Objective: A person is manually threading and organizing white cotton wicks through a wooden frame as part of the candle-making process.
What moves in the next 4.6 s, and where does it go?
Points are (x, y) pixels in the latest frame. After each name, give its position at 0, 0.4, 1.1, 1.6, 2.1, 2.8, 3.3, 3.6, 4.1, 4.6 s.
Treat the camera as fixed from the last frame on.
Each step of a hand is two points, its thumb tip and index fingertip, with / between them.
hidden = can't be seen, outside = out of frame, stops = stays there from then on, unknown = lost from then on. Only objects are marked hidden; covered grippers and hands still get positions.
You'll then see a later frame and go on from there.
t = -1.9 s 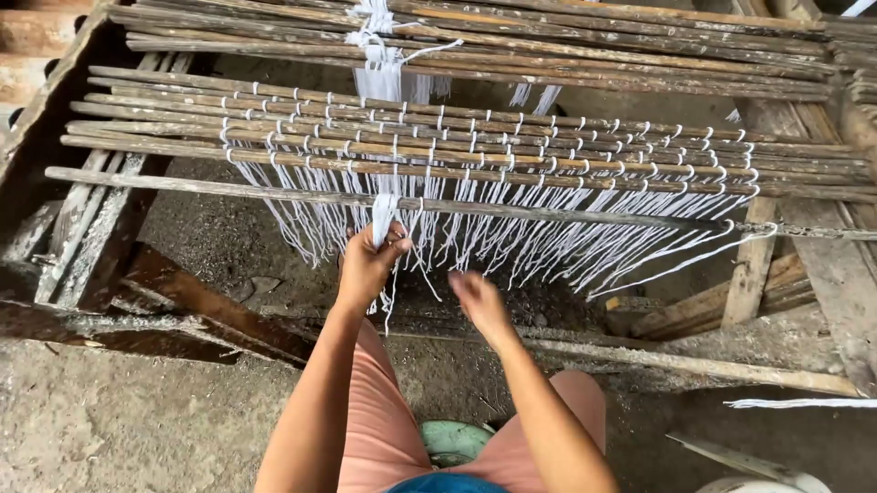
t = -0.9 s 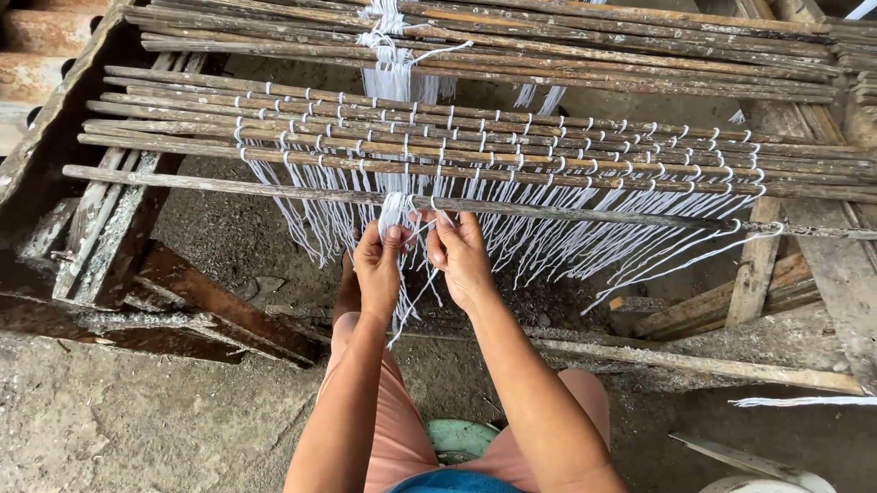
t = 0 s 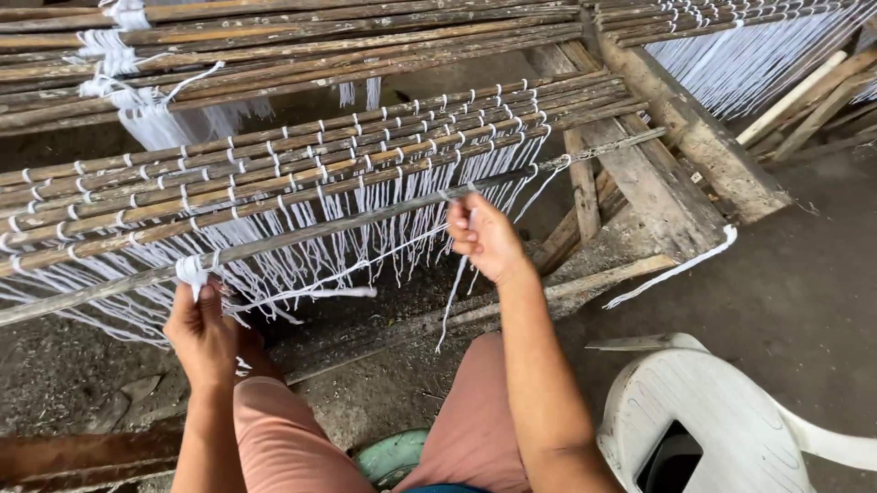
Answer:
bundle of white wicks: (195, 278) (194, 280) (198, 283) (222, 271) (213, 275) (222, 276) (182, 279) (206, 272) (191, 278) (200, 275)
single white wick: (462, 260) (486, 246) (462, 256) (477, 218) (477, 218) (477, 218) hidden hidden hidden hidden
single white wick: hidden hidden hidden hidden hidden (227, 282) (273, 291) (290, 295) (438, 259) (421, 244)
left hand: (207, 284)/(223, 291) (202, 290)/(217, 299) (213, 289)/(226, 296) (217, 292)/(227, 296) (210, 283)/(233, 294) (229, 286)/(238, 291) (182, 284)/(196, 289) (217, 284)/(224, 291) stops
right hand: (466, 191)/(454, 209) (500, 185)/(489, 198) (487, 214)/(457, 244) (479, 220)/(484, 240) (395, 348)/(416, 359) (257, 278)/(254, 263) (306, 239)/(307, 234) (304, 236)/(292, 249) (450, 195)/(434, 213) (413, 266)/(411, 281)

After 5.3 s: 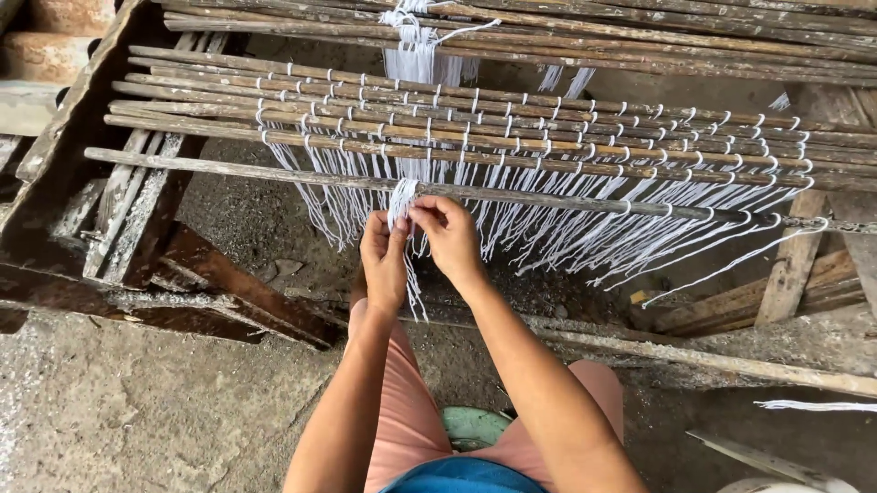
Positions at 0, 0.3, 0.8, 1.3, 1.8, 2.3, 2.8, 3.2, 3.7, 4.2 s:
bundle of white wicks: (401, 205) (399, 203) (404, 202) (389, 200) (386, 199) (399, 204) (395, 205) (380, 198) stops
single white wick: hidden hidden hidden (428, 219) (445, 241) (440, 246) (438, 244) (515, 267) (566, 273) (540, 240)
left hand: (401, 217)/(406, 221) (394, 216)/(406, 217) (396, 216)/(409, 224) (385, 200)/(398, 212) (380, 205)/(395, 217) (424, 215)/(425, 223) (425, 209)/(423, 217) (375, 206)/(398, 210) (382, 206)/(403, 216) (384, 206)/(400, 204)
right hand: (405, 211)/(410, 207) (426, 212)/(432, 206) (439, 202)/(437, 201) (440, 199)/(437, 196) (465, 205)/(463, 205) (442, 197)/(423, 198) (423, 210)/(419, 207) (509, 206)/(490, 218) (583, 216)/(565, 243) (536, 237)/(508, 258)

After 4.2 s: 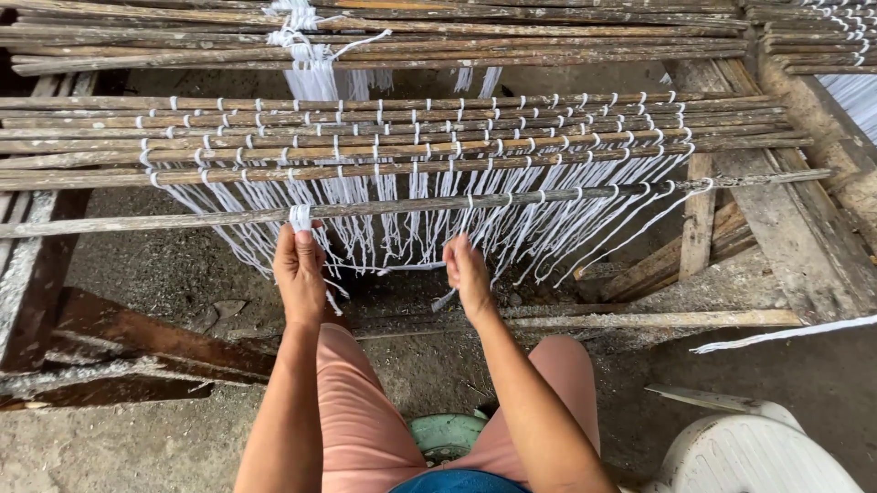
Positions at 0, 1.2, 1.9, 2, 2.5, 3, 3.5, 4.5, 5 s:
bundle of white wicks: (300, 220) (303, 218) (303, 225) (300, 226) (307, 231) (279, 224) (284, 223) (297, 229) (260, 226)
single white wick: hidden hidden hidden hidden (345, 239) (355, 258) (408, 251) (386, 246) (386, 246)
left hand: (301, 232)/(319, 227) (308, 235)/(311, 237) (307, 241)/(314, 238) (301, 240)/(308, 239) (308, 245)/(316, 246) (272, 232)/(277, 231) (281, 232)/(294, 242) (288, 245)/(299, 238) (234, 235)/(251, 236)
right hand: (464, 236)/(443, 260) (450, 284)/(459, 261) (322, 227)/(323, 219) (345, 220)/(339, 212) (322, 245)/(323, 222) (357, 223)/(351, 211) (419, 210)/(406, 225) (350, 318)/(360, 336) (347, 221)/(344, 216)

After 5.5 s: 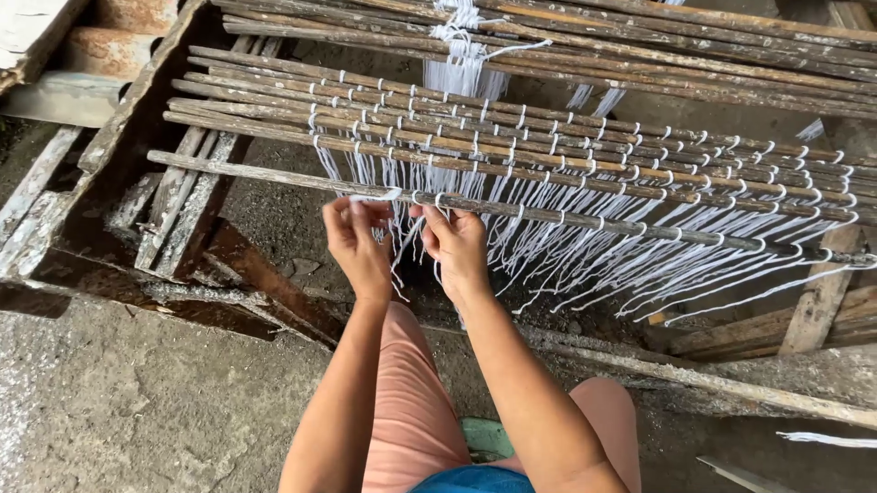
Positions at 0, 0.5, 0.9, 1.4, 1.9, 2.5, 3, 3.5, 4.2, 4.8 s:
bundle of white wicks: (373, 199) (371, 197) (367, 198) (368, 198) (373, 199) (371, 206) (368, 209) (348, 200) stops
single white wick: (438, 233) (458, 262) (464, 259) (450, 259) (452, 249) (452, 249) (452, 249) hidden hidden hidden
single white wick: hidden hidden hidden hidden hidden hidden (386, 218) (378, 223) (400, 250) (411, 242)
left hand: (352, 202)/(360, 201) (364, 207)/(374, 210) (361, 209)/(371, 211) (362, 212)/(372, 213) (371, 208)/(378, 213) (358, 222)/(368, 223) (360, 222)/(369, 223) (337, 206)/(353, 210) (347, 203)/(360, 210) (337, 214)/(346, 212)
right hand: (426, 206)/(423, 201) (441, 213)/(422, 214) (469, 209)/(449, 216) (472, 201)/(453, 217) (438, 352)/(454, 337) (375, 215)/(377, 213) (387, 211)/(385, 213) (389, 218)/(381, 214) (418, 229)/(409, 233) (418, 342)/(435, 356)

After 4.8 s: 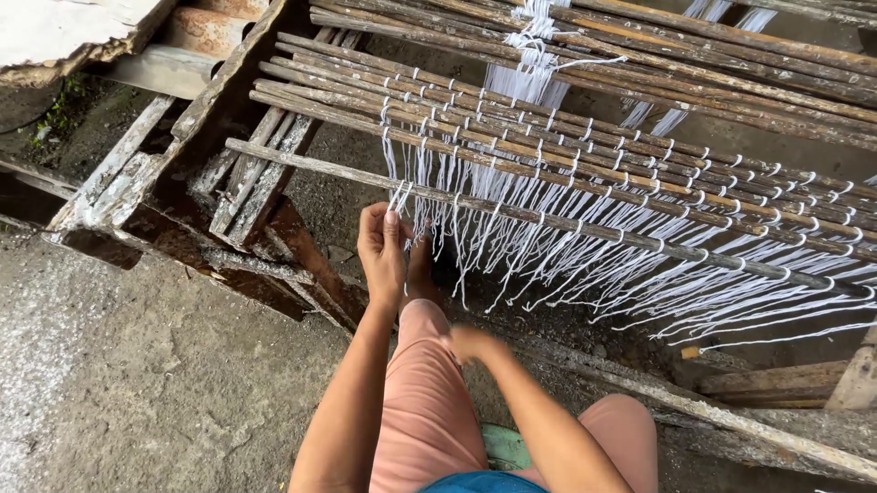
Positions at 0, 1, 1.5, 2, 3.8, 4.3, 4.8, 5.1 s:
grey wooden rod: (600, 231) (600, 231) (589, 235) (592, 200) (606, 200) stops
brown wooden rod: hidden hidden hidden hidden outside (566, 170) (530, 215) (572, 216)
bundle of white wicks: (399, 200) (374, 194) hidden hidden hidden hidden hidden hidden
bundle of white wicks: hidden hidden hidden hidden (688, 133) (547, 269) (477, 261) (504, 250)
left hand: (388, 213)/(397, 211) (372, 203)/(373, 205) (316, 188)/(325, 164) (319, 138)/(328, 128) (659, 176)/(678, 111) (562, 182)/(593, 190) (490, 207)/(483, 217) (511, 189)/(513, 210)
right hand: (443, 348)/(459, 364) (406, 243)/(401, 223) (782, 373)/(766, 355) outside unknown

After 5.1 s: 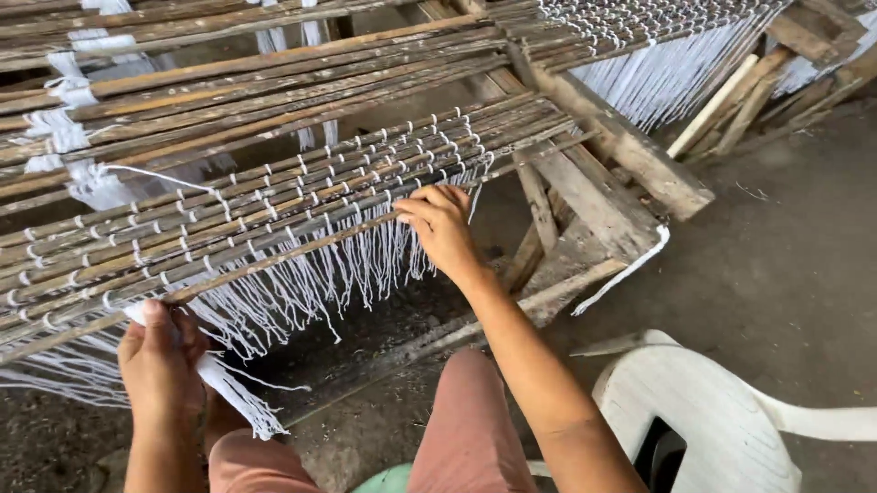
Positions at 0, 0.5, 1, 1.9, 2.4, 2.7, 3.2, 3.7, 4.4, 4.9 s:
brown wooden rod: (274, 259) (271, 262) (291, 266) stops
bundle of white wicks: (192, 353) (213, 336) (197, 328) (194, 333) (193, 329) (184, 337) (177, 335) (184, 336) stops
single white wick: hidden hidden hidden (246, 361) (226, 353) (287, 331) (479, 251) (481, 242) (466, 223) (466, 223)
left hand: (145, 300)/(170, 314) (181, 294)/(215, 308) (198, 326)/(207, 324) (189, 331)/(205, 330) (194, 325)/(204, 323) (195, 331)/(200, 333) (191, 330)/(193, 329) (194, 333)/(194, 330) (197, 336)/(202, 332) (190, 335)/(198, 331)
right hand: (403, 216)/(397, 205) (391, 222)/(384, 211) (253, 303)/(238, 296) (208, 314)/(214, 303) (214, 301)/(212, 307) (253, 288)/(249, 300) (475, 196)/(472, 208) (495, 186)/(472, 216) (211, 328)/(209, 313) (242, 301)/(236, 299)

